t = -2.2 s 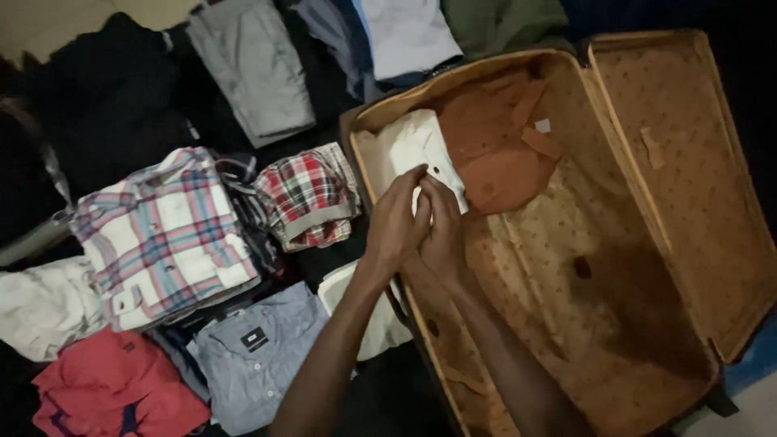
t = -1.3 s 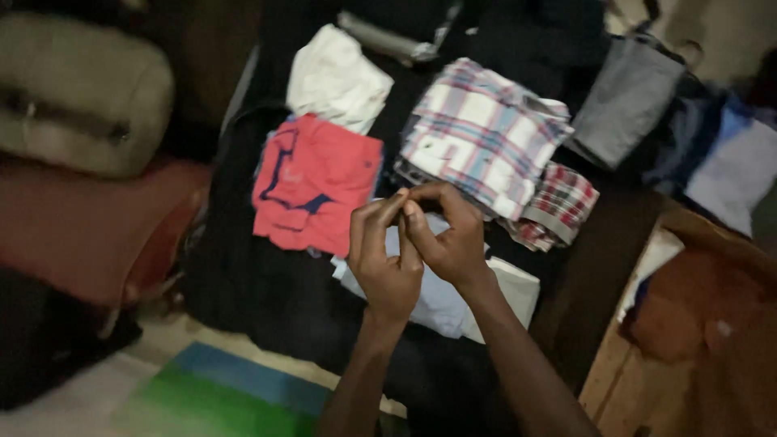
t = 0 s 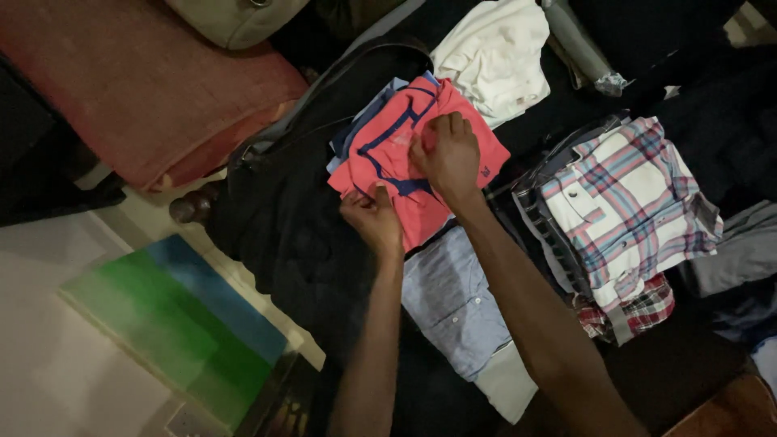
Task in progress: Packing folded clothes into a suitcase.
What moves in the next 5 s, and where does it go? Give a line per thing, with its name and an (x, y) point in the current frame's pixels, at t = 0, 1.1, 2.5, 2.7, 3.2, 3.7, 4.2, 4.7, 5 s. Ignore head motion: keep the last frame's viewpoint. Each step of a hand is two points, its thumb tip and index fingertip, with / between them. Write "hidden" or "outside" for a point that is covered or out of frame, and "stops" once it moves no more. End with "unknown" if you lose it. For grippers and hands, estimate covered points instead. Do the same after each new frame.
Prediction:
coral pink polo shirt with navy trim: (413, 158) (420, 153) (430, 185) (489, 216) outside outside outside outside outside
left hand: (381, 184)/(357, 192) (410, 220)/(393, 227) (379, 212)/(363, 190) (423, 241)/(412, 201) (775, 425)/outside outside outside outside outside
right hand: (412, 139)/(431, 126) (478, 142)/(490, 134) (488, 171)/(492, 161) (572, 238)/(578, 210) outside outside outside outside outside

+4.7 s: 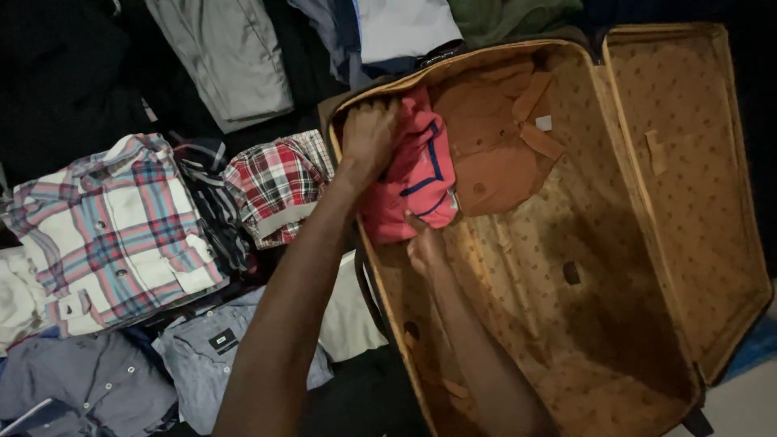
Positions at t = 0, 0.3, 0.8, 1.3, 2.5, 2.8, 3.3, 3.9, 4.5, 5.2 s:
coral pink polo shirt with navy trim: (410, 170) (412, 170) (414, 157) (404, 135) stops
grey-blue shirt with dark blue collar: (83, 386) (83, 386) (83, 386) (83, 386) (83, 386) (145, 362) (138, 372) (152, 353) (150, 353) (152, 336)
left hand: (387, 126)/(393, 104) (398, 149)/(396, 141) (395, 183)/(381, 155) (423, 186)/(417, 182) outside outside outside outside (142, 426)/(167, 432) outside
right hand: (408, 216)/(415, 214) (443, 194)/(425, 198) (417, 215)/(429, 207) (444, 215)/(441, 192) outside outside outside (40, 393)/(24, 380) (11, 432)/(43, 406) (19, 412)/(51, 396)

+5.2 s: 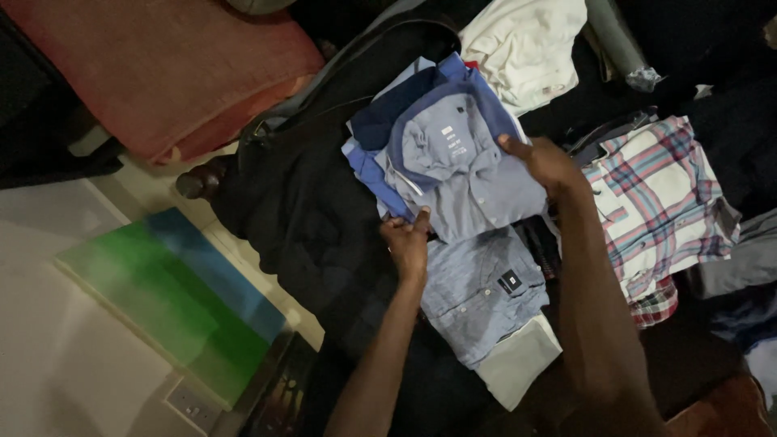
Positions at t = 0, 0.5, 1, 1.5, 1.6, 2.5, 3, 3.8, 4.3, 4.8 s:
grey-blue shirt with dark blue collar: (461, 164) (461, 188) (546, 209) (697, 353) (705, 385) outside outside (654, 433) outside (664, 432)
left hand: (425, 211)/(400, 221) (423, 214)/(430, 213) (468, 236)/(478, 193) (647, 331)/(651, 331) (661, 349)/(663, 356) outside outside (659, 420)/(681, 412) outside (649, 435)/(650, 419)
right hand: (502, 141)/(505, 162) (510, 170)/(500, 173) (646, 268)/(623, 240) outside outside outside outside/(629, 432) outside outside outside

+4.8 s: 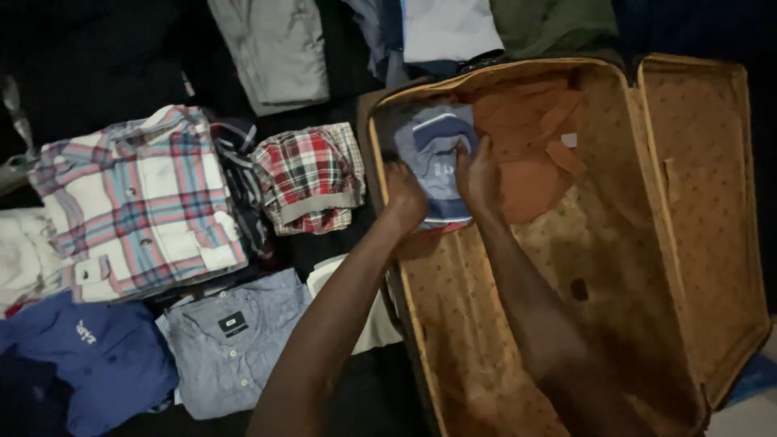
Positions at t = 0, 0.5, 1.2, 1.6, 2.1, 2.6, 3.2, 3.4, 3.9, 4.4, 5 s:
royal blue Lidl polo shirt: (83, 362) (83, 362) (83, 362) (83, 362) (125, 344) (122, 346) (118, 354) (118, 353) (127, 349) (121, 351) (99, 362)
left hand: (419, 190)/(411, 179) (268, 241)/(277, 224) outside (93, 430)/outside (131, 405)/(155, 416) (109, 430)/(120, 431) outside outside outside outside outside
right hand: (461, 145)/(473, 142) (308, 213)/(295, 199) outside (46, 405)/(3, 380) (19, 384)/(53, 342) (15, 367)/(46, 330) (5, 384)/(11, 357) outside/(6, 362) (54, 349)/(84, 310) (25, 372)/(58, 333) outside

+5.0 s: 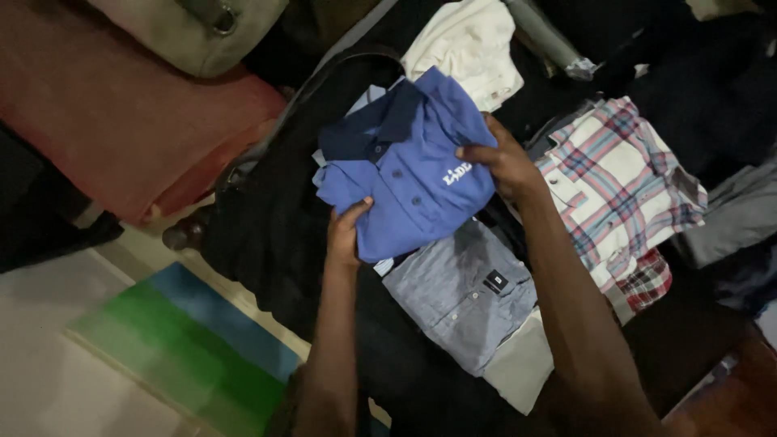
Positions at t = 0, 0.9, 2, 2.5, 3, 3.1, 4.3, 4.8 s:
royal blue Lidl polo shirt: (407, 168) (741, 356) outside (695, 435) outside outside (710, 378) (710, 378)
left hand: (371, 200)/(360, 185) (688, 368)/(690, 328) outside outside outside outside outside outside
right hand: (455, 156)/(461, 121) (773, 420)/outside outside outside outside outside outside outside

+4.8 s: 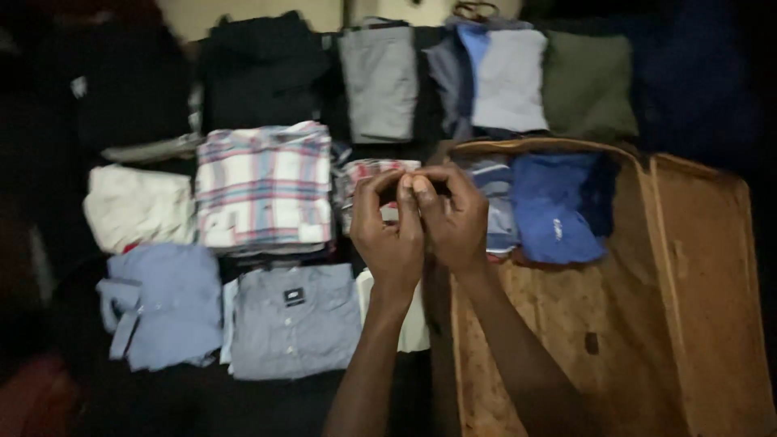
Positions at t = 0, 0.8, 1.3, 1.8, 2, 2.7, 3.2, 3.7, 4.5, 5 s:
light blue polo shirt with black trim: (164, 303) (164, 303) (164, 303) (147, 298) (143, 299) (136, 296) (147, 294) (150, 304) (291, 215) (429, 214)
left hand: (407, 179)/(406, 173) outside (79, 377)/(59, 405) (118, 371)/(121, 378) (114, 372)/(119, 379) (105, 370)/(126, 370) (66, 375)/(96, 370) (41, 406)/(54, 393) (140, 259)/(154, 235) (337, 210)/(333, 161)
right hand: (418, 179)/(414, 176) outside (38, 354)/(25, 320) (99, 301)/(113, 257) (83, 302)/(107, 276) (51, 306)/(68, 295) (64, 312)/(75, 295) (101, 298)/(65, 300) (296, 246)/(288, 196) (462, 252)/(465, 223)

